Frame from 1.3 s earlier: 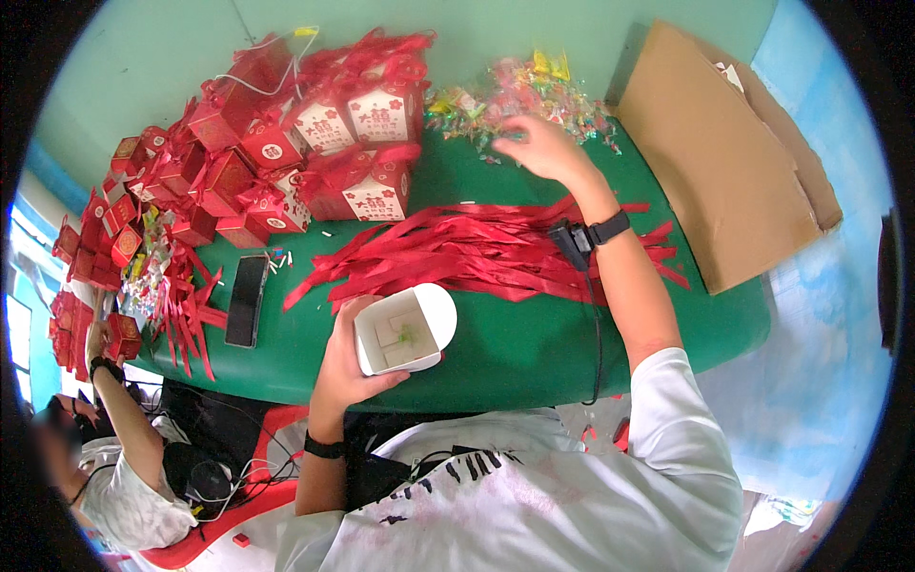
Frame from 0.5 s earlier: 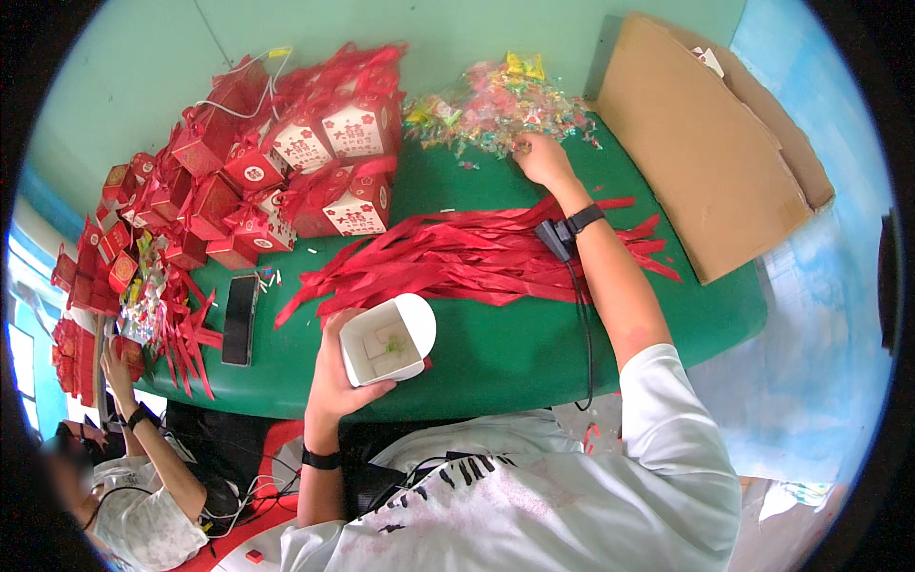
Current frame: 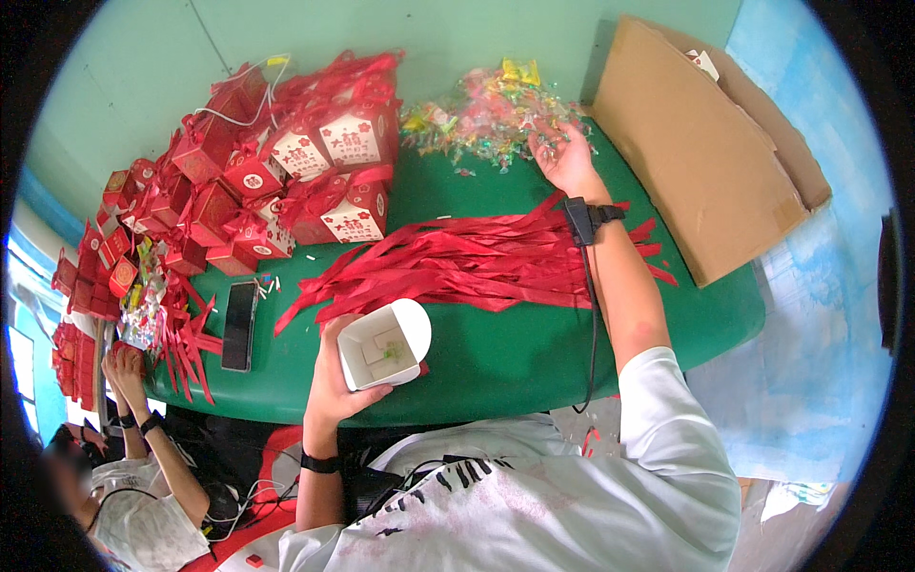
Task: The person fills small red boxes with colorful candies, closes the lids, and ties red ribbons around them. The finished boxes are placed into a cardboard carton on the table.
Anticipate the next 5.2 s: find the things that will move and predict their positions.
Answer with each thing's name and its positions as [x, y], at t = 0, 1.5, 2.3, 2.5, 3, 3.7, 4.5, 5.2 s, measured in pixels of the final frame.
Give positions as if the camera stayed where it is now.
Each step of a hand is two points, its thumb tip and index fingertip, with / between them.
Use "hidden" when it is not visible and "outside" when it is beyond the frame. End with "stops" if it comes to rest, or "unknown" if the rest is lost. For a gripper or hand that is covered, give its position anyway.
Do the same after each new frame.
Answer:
yellow and orange wrapped candies: [552, 142] [391, 368] stops
right hand: [559, 122]/[539, 123] [474, 165]/[498, 136] [477, 172]/[491, 145] [478, 182]/[490, 149] [489, 170]/[491, 155] [482, 171]/[496, 166] [468, 167]/[467, 164] [480, 205]/[470, 197]

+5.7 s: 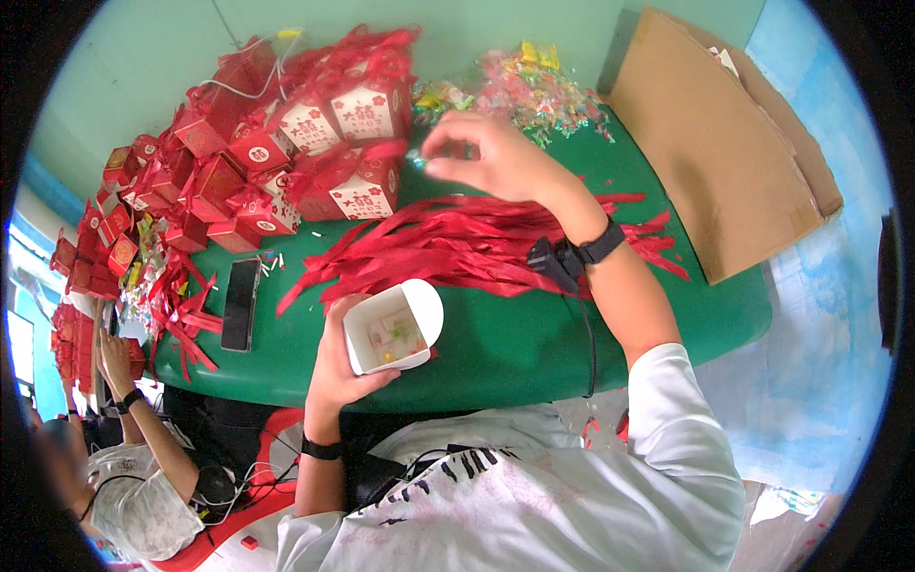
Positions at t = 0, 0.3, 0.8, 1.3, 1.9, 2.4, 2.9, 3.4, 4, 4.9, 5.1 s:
green wrapped candy: [417, 159] [387, 336] stops
blue wrapped candy: hidden hidden [522, 160] [472, 71] hidden hidden hidden hidden hidden hidden hidden
pink wrapped candy: hidden hidden hidden hidden hidden [530, 142] [420, 284] [395, 312] stops
small bunch of colorful wrapped candies: hidden hidden hidden hidden hidden hidden hidden hidden hidden [524, 144] [529, 126]
right hand: [431, 177]/[433, 162] [426, 185]/[421, 174] [529, 152]/[546, 151] [470, 101]/[466, 95] [511, 148]/[515, 145] [520, 149]/[522, 143] [422, 294]/[404, 274] [397, 313]/[378, 294] [501, 143]/[517, 135] [519, 148]/[526, 138] [514, 128]/[521, 123]

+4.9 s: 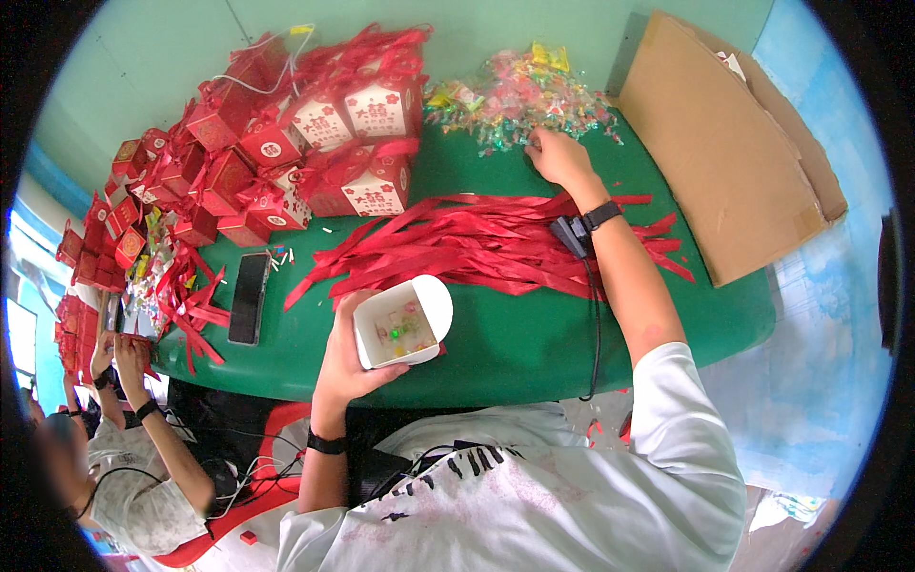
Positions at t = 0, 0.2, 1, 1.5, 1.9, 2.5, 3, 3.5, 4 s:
small bunch of colorful wrapped candies: [532, 146] [537, 128] [412, 298] [401, 332] [400, 331] [397, 335] stops
pink and green wrapped candies: hidden hidden hidden hidden [552, 129] [530, 108] [399, 305] [413, 322] hidden
right hand: [526, 149]/[533, 139] [521, 130]/[529, 125] [414, 315]/[378, 294] [429, 237]/[418, 224] [539, 133]/[547, 124] [529, 129]/[528, 107] [414, 304]/[377, 284] [462, 263]/[441, 244] [427, 320]/[429, 286]

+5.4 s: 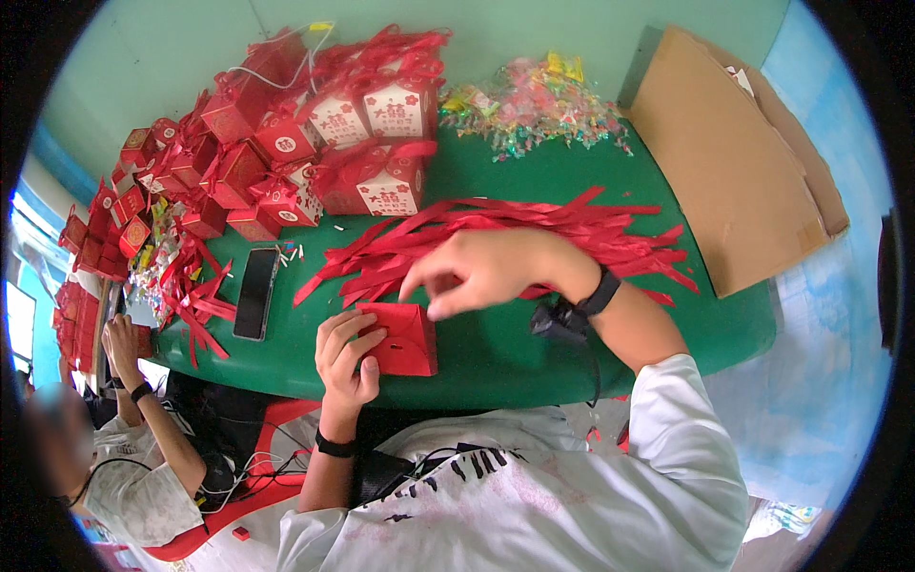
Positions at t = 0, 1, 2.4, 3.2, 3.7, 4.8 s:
red satin ribbon: hidden [581, 76] [571, 107] [448, 191] [408, 278] [408, 287]
left hand: [377, 351]/[379, 334] [374, 350]/[376, 334] [373, 347]/[376, 333] [384, 351]/[378, 328] [373, 344]/[358, 314] [391, 322]/[382, 304]
right hand: [436, 309]/[411, 289] [612, 61]/[603, 57] [551, 74]/[541, 62] [456, 200]/[439, 181] [410, 281]/[426, 280] [420, 299]/[438, 293]

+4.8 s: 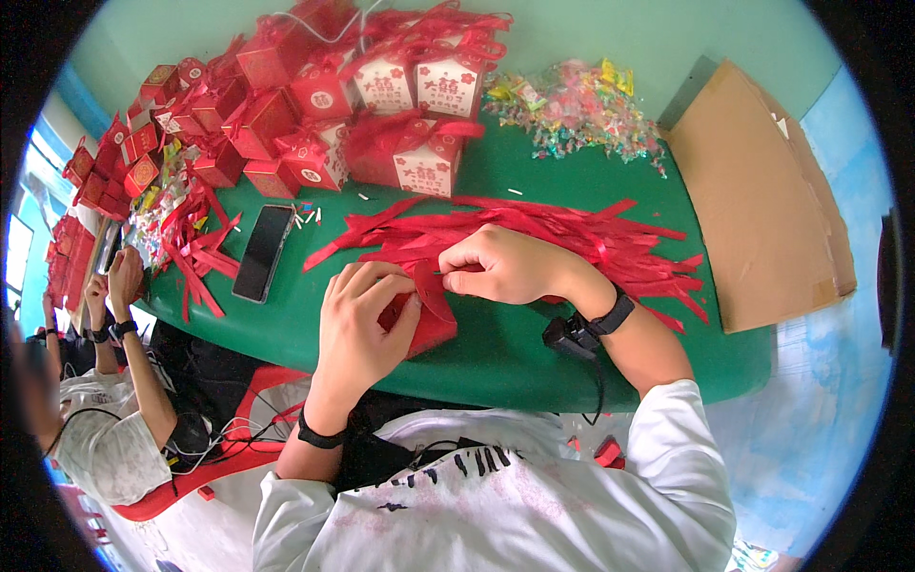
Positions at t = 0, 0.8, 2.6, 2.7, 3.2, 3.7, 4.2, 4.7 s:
red gift box with white interior: [420, 312] [421, 311] [416, 321] [415, 319] [406, 326] stops
red satin ribbon: [435, 272] [434, 269] [412, 298] [412, 298] [378, 305] [374, 297] [376, 298] [350, 310]
left hand: [411, 306]/[405, 285] [410, 297]/[406, 289] [413, 340]/[379, 287] [409, 341]/[376, 291] [392, 343]/[349, 297] [363, 313]/[356, 283] [368, 316]/[354, 283] [288, 347]/[279, 318]
right hand: [446, 286]/[465, 282] [448, 286]/[460, 281] [391, 272]/[402, 277] [396, 280]/[407, 280] [382, 309]/[386, 296] [388, 314]/[385, 297] [403, 311]/[407, 295] [391, 290]/[399, 286]

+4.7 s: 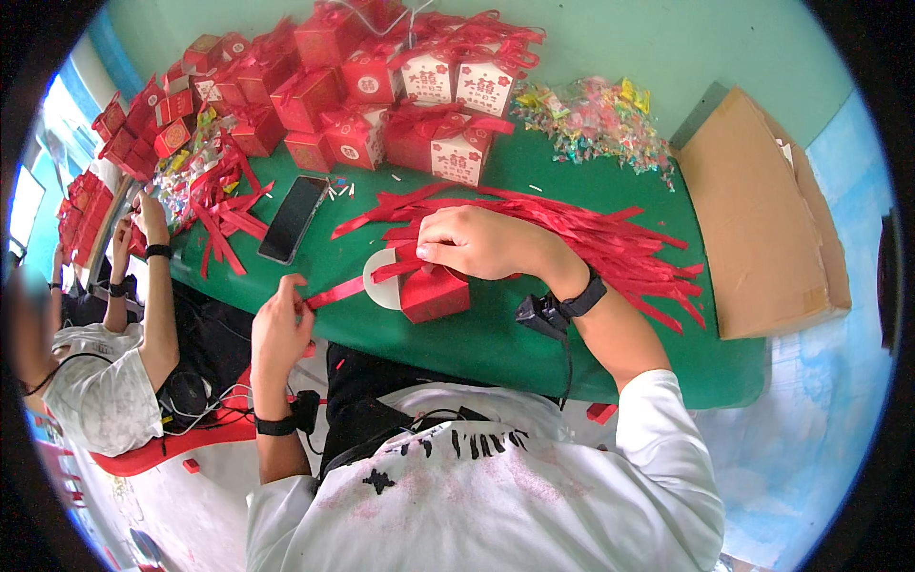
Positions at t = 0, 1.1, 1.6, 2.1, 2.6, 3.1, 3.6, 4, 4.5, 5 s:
red gift box with white interior: [429, 287] [437, 286] [441, 281] [441, 278] [444, 281] [446, 272] [447, 270] [446, 279] stops
red satin ribbon: [375, 277] [436, 264] [454, 273] [444, 256] [439, 267] [443, 246] [442, 259] [435, 270] [457, 257] [450, 251]
left hand: [306, 311]/[301, 282] [410, 277]/[410, 264] [405, 272]/[397, 262] [409, 260]/[401, 252] [418, 268]/[400, 269] [416, 243]/[413, 245] [413, 252]/[400, 273] [401, 284]/[398, 286] [437, 262]/[440, 252] [432, 256]/[437, 242]
right hand: [420, 256]/[426, 257] [459, 266]/[456, 249] [477, 267]/[477, 266] [466, 257]/[469, 240] [460, 269]/[477, 259] [469, 250]/[478, 250] [469, 252]/[480, 254] [462, 257]/[473, 253] [475, 268]/[487, 262] [462, 254]/[472, 244]

